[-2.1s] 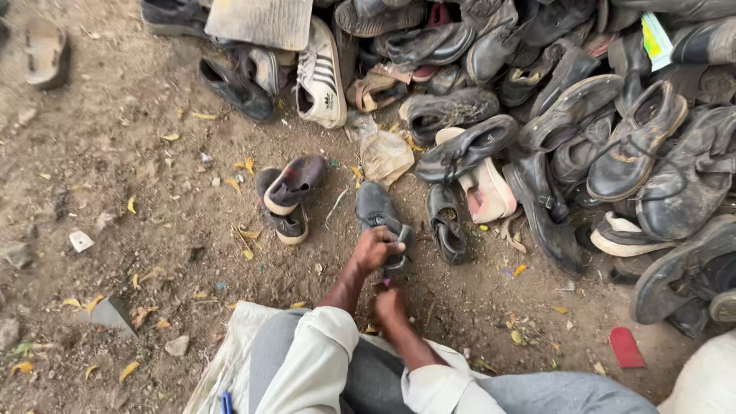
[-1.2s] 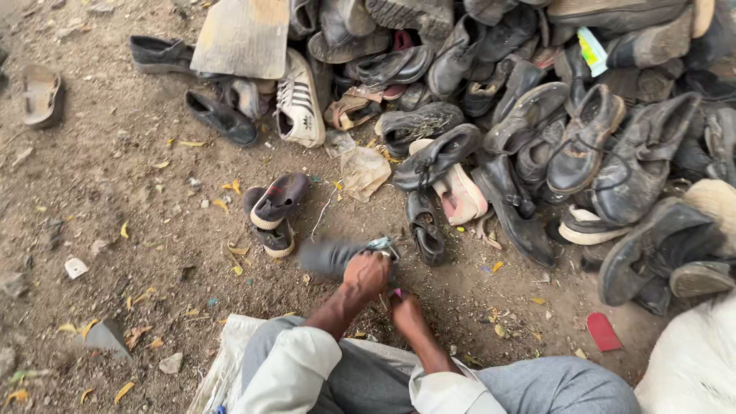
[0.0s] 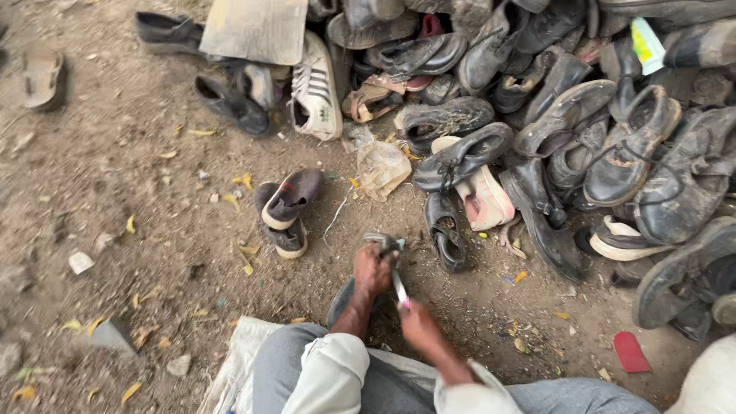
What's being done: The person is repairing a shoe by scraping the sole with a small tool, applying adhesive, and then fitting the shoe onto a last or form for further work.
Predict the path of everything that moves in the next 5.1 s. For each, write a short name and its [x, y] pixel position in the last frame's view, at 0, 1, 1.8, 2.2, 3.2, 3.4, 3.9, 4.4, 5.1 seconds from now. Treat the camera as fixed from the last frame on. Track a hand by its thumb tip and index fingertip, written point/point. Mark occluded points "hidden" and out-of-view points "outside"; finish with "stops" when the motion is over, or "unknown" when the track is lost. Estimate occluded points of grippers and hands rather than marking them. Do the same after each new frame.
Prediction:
pink-handled knife: [400, 290] [394, 294] [418, 279] [414, 273] [396, 327] [394, 299] [403, 303] [406, 301] [415, 290]
dark grey shoe with dusty sole: [363, 278] [374, 278] [395, 248] [393, 252] [397, 252] [394, 245] [390, 245] [390, 245] [384, 236]
small teal scrap: hidden hidden hidden hidden [408, 210] [398, 204] [380, 199] [377, 204] [349, 198]
left hand: [396, 254]/[393, 249] [391, 296]/[383, 278] [414, 251]/[409, 248] [412, 254]/[407, 250] [409, 242]/[405, 238] [402, 238]/[401, 234] [403, 232]/[396, 230] [420, 285]/[407, 269] [416, 240]/[406, 243]
right hand: [401, 299]/[398, 303] [397, 302]/[395, 304] [416, 289]/[417, 301] [410, 278]/[410, 286] [396, 325]/[394, 344] [395, 320]/[393, 343] [404, 307]/[401, 324] [406, 305]/[402, 321] [389, 329]/[383, 335]

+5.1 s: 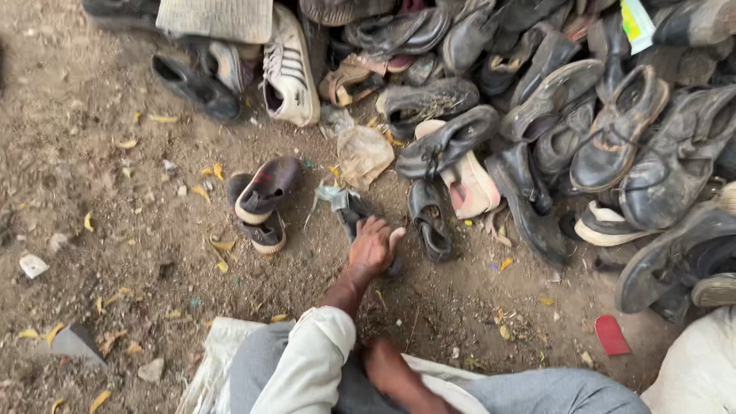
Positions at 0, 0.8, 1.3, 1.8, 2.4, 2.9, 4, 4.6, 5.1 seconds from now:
pink-handled knife: [402, 287] [413, 273] [402, 275] [382, 284] [362, 277] [392, 274] [383, 303] [377, 303] [397, 289]
dark grey shoe with dusty sole: [368, 232] [355, 254] [349, 251] [348, 245] [348, 244] [380, 258] [373, 252] [379, 240] [369, 262]
left hand: [401, 235]/[391, 239] [389, 256]/[390, 238] [388, 249]/[382, 244] [385, 238]/[382, 231] [379, 222]/[374, 213] [397, 243]/[387, 232] [389, 224]/[381, 221] [381, 211]/[375, 212] [297, 195]/[288, 194]
right hand: [376, 327]/[370, 332] [415, 292]/[414, 298] [405, 285]/[408, 291] [382, 300]/[381, 306] [363, 289]/[357, 302] [399, 283]/[393, 284] [380, 306]/[380, 319] [372, 315]/[368, 328] [404, 313]/[403, 315]

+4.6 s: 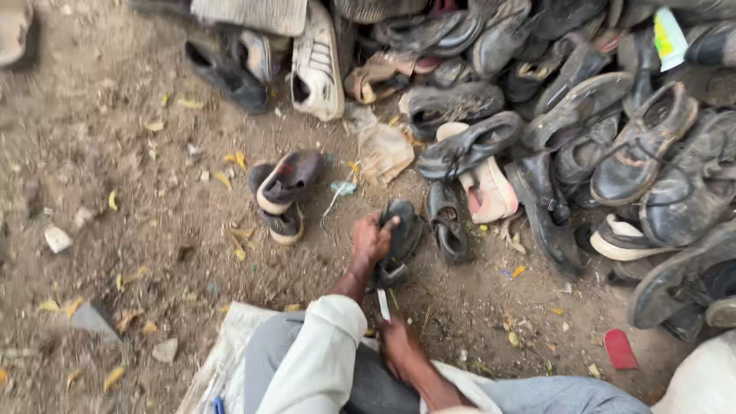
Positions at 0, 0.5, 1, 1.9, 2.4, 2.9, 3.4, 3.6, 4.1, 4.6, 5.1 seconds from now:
pink-handled knife: [384, 307] [405, 294] [399, 287] [418, 258] [426, 271] [456, 289] [417, 292] [420, 314] [418, 295] [416, 276] [415, 267]
dark grey shoe with dusty sole: [391, 244] [381, 265] [381, 265] [381, 265] [381, 265] [375, 259] hidden hidden hidden hidden hidden
dark shoe upper piece: hidden [299, 192] [351, 240] outside hidden hidden hidden hidden hidden hidden hidden
small black strap shoe: [446, 222] [446, 222] [446, 222] [446, 222] [446, 222] [446, 222] [446, 222] [442, 221] [399, 239] [399, 245] [406, 249]
left hand: [393, 216]/[387, 216] [313, 195]/[305, 194] [388, 275]/[367, 245] [149, 349]/[156, 310] [222, 348]/[204, 308] [364, 275]/[337, 243] [321, 184]/[290, 171] [464, 251]/[439, 243] [381, 255]/[381, 244] [389, 265]/[383, 259] [395, 264]/[394, 265]
right hand: [379, 318]/[374, 331] [411, 318]/[409, 320] [401, 295]/[393, 298] [412, 277]/[403, 277] [428, 293]/[429, 291] [456, 301]/[456, 292] [435, 314]/[432, 305] [436, 332]/[429, 319] [427, 331]/[426, 326] [427, 296]/[426, 298] [422, 285]/[420, 277]

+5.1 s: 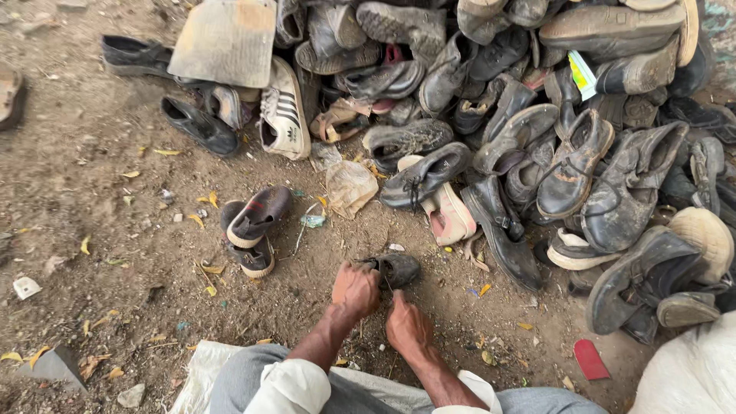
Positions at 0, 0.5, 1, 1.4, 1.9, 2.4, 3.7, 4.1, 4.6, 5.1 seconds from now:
pink-handled knife: [392, 287] [396, 294] [397, 303] [395, 285] [396, 300] [393, 283] [373, 321] [383, 297] [383, 305] [383, 312]
small black strap shoe: [383, 271] [385, 263] [385, 268] [386, 268] [384, 257] [384, 256] [381, 260] [379, 247] stops
left hand: [371, 285]/[371, 286] [382, 278]/[373, 280] [387, 282]/[374, 282] [380, 281]/[375, 285] [381, 268]/[373, 267] [383, 273]/[377, 266] [387, 271]/[376, 274] [378, 281]/[375, 266] [385, 285]/[378, 280] [388, 268]/[379, 269]
right hand: [399, 305]/[397, 298] [400, 316]/[402, 319] [401, 322]/[401, 321] [399, 300]/[398, 301] [397, 316]/[399, 316] [394, 293]/[393, 295] [374, 324]/[370, 326] [380, 303]/[377, 304] [382, 297]/[380, 299] [379, 315]/[375, 315]

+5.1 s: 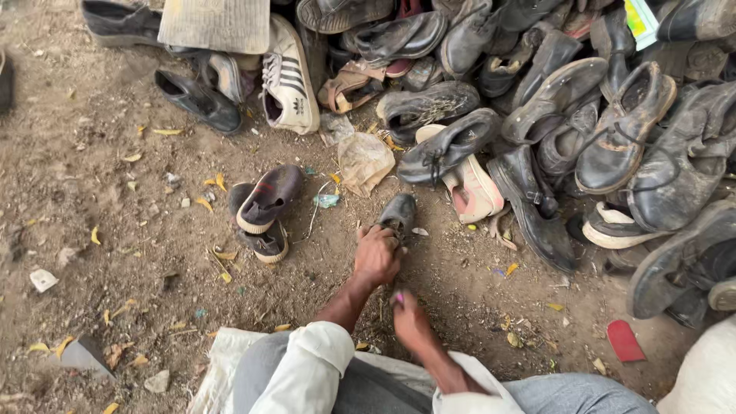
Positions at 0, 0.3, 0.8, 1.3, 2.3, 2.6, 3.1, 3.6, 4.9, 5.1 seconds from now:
pink-handled knife: [399, 296] [400, 294] [401, 292] [409, 281] [395, 293] [390, 293] [392, 288] [394, 273] [384, 294] [389, 283]
small black strap shoe: [392, 227] [389, 224] [390, 229] [364, 241] [365, 236] [360, 247] [363, 258] [364, 256] [373, 246] [368, 241]
left hand: [403, 250]/[394, 251] [409, 254]/[398, 258] [401, 269]/[401, 262] [400, 274]/[393, 264] [405, 252]/[398, 256] [401, 246]/[395, 247] [380, 285]/[373, 263] [385, 278]/[376, 260] [384, 245]/[376, 249] [378, 245]/[370, 242]
right hand: [395, 298]/[391, 298] [389, 293]/[385, 294] [397, 297]/[393, 299] [409, 288]/[409, 292] [393, 300]/[389, 295] [387, 292]/[386, 292] [395, 304]/[394, 300] [395, 284]/[396, 291] [384, 312]/[384, 307] [388, 299]/[392, 292]

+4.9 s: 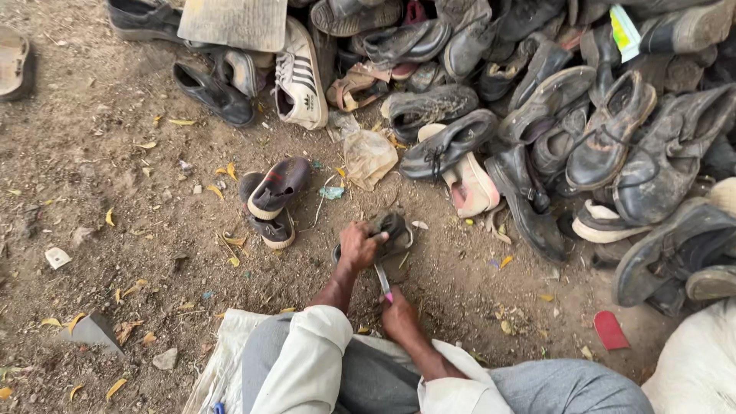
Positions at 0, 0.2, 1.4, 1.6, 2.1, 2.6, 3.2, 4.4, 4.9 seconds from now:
pink-handled knife: [384, 284] [389, 274] [393, 285] [396, 284] [396, 292] [400, 287] [406, 280] [407, 294] [404, 277]
small black strap shoe: [375, 238] [371, 233] [382, 232] [383, 234] [381, 234] [390, 238] [362, 252] [367, 251] [354, 269]
left hand: [386, 238]/[378, 242] [381, 236]/[372, 234] [393, 253]/[386, 251] [396, 254]/[390, 252] [395, 250]/[389, 249] [399, 250]/[394, 249] [396, 264]/[387, 249] [404, 266]/[401, 257] [396, 248]/[388, 243]
right hand: [384, 301]/[384, 297] [388, 290]/[392, 283] [398, 293]/[397, 298] [401, 291]/[395, 295] [398, 302]/[390, 300] [392, 305]/[389, 307] [406, 284]/[409, 289] [412, 301]/[414, 308] [406, 285]/[409, 290]

